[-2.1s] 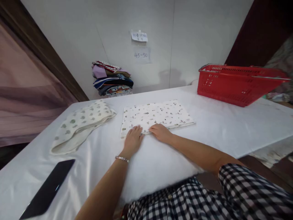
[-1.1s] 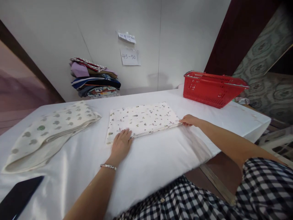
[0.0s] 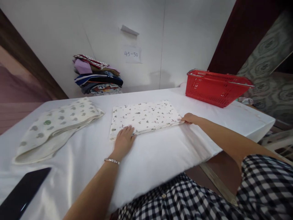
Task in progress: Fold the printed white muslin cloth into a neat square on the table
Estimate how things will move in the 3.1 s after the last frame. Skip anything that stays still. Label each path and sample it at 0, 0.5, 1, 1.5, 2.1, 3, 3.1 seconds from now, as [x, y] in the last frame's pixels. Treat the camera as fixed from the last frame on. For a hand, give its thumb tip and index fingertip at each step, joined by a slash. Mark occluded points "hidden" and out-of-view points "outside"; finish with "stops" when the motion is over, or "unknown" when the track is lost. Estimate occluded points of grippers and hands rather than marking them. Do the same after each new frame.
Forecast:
white muslin cloth with small multicolored prints: [144, 117] [146, 117] [147, 117] [147, 119] [148, 119] [151, 122] [151, 121]
left hand: [135, 135]/[134, 129] [131, 136]/[135, 130] [118, 137]/[125, 130] [113, 145]/[125, 136] [126, 127]/[121, 122] [126, 114]/[121, 112] [123, 113]/[119, 111]
right hand: [180, 121]/[184, 122] [181, 120]/[182, 119] [181, 121]/[181, 120] [184, 122]/[184, 121] [169, 116]/[170, 112] [163, 109]/[164, 106] unknown

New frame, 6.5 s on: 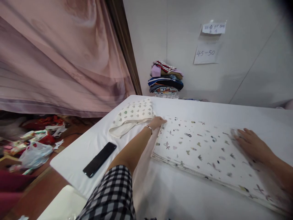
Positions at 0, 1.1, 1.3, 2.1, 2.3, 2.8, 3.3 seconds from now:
left hand: [167, 121]/[163, 123] [165, 128]/[161, 129] [162, 129]/[160, 130] [164, 118]/[162, 120] [164, 118]/[162, 119] [165, 115]/[163, 120] [165, 127]/[161, 128]
right hand: [237, 137]/[236, 131] [231, 143]/[231, 137] [233, 145]/[233, 138] [234, 136]/[235, 132] [235, 134]/[238, 131] [236, 133]/[238, 129] [224, 146]/[222, 137]

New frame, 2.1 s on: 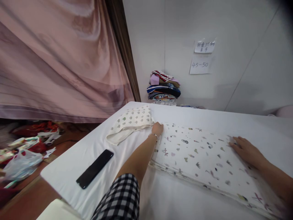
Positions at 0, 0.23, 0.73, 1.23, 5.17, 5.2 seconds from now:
white muslin cloth with small multicolored prints: [199, 155] [199, 155] [201, 156] [200, 155] [195, 146] [195, 145]
left hand: [162, 125]/[161, 127] [163, 124]/[161, 125] [163, 122]/[162, 127] [163, 134]/[160, 135] [169, 118]/[163, 115] [168, 118]/[162, 115]
right hand: [231, 143]/[232, 139] [232, 141]/[234, 138] [233, 140]/[234, 136] [222, 154]/[219, 144] [230, 129]/[235, 125] [230, 129]/[235, 126]

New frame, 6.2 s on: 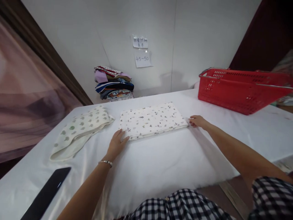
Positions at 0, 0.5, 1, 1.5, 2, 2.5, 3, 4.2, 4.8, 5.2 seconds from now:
left hand: [127, 137]/[125, 132] [130, 140]/[127, 133] [129, 140]/[128, 135] [128, 141]/[127, 135] [127, 141]/[128, 137] [149, 134]/[151, 132] [153, 132]/[154, 134] [153, 133]/[154, 135] [152, 133]/[154, 134] [154, 134]/[155, 133]
right hand: [188, 119]/[188, 119] [185, 122]/[189, 125] unknown

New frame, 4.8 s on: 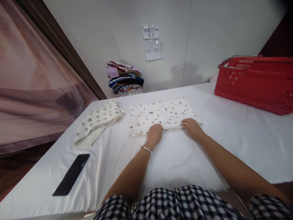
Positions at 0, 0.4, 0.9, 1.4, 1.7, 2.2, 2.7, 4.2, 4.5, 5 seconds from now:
left hand: [162, 129]/[163, 130] [163, 130]/[164, 129] [163, 129]/[164, 130] [163, 130]/[164, 130] [163, 130]/[165, 130] [163, 129]/[164, 131] [160, 134]/[161, 132] [130, 136]/[134, 135] stops
right hand: [184, 125]/[182, 128] [184, 125]/[182, 127] [183, 126]/[180, 127] [183, 126]/[181, 127] [181, 127]/[177, 125] [180, 127]/[178, 128] [182, 129]/[179, 128] stops

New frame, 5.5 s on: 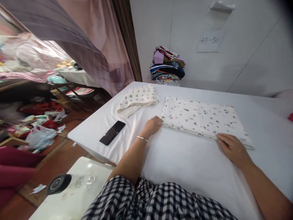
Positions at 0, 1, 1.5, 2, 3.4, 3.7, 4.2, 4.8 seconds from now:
left hand: [159, 125]/[163, 122] [163, 124]/[165, 121] [172, 125]/[173, 126] [172, 124]/[173, 126] [174, 126]/[175, 126] [174, 125]/[175, 126] [173, 127]/[174, 128] [172, 127]/[173, 127]
right hand: [220, 141]/[216, 137] [220, 141]/[216, 137] [219, 139]/[214, 136] [186, 129]/[184, 130] [187, 129]/[183, 129] [186, 129]/[184, 131] [186, 130]/[183, 128] [186, 130]/[182, 129]

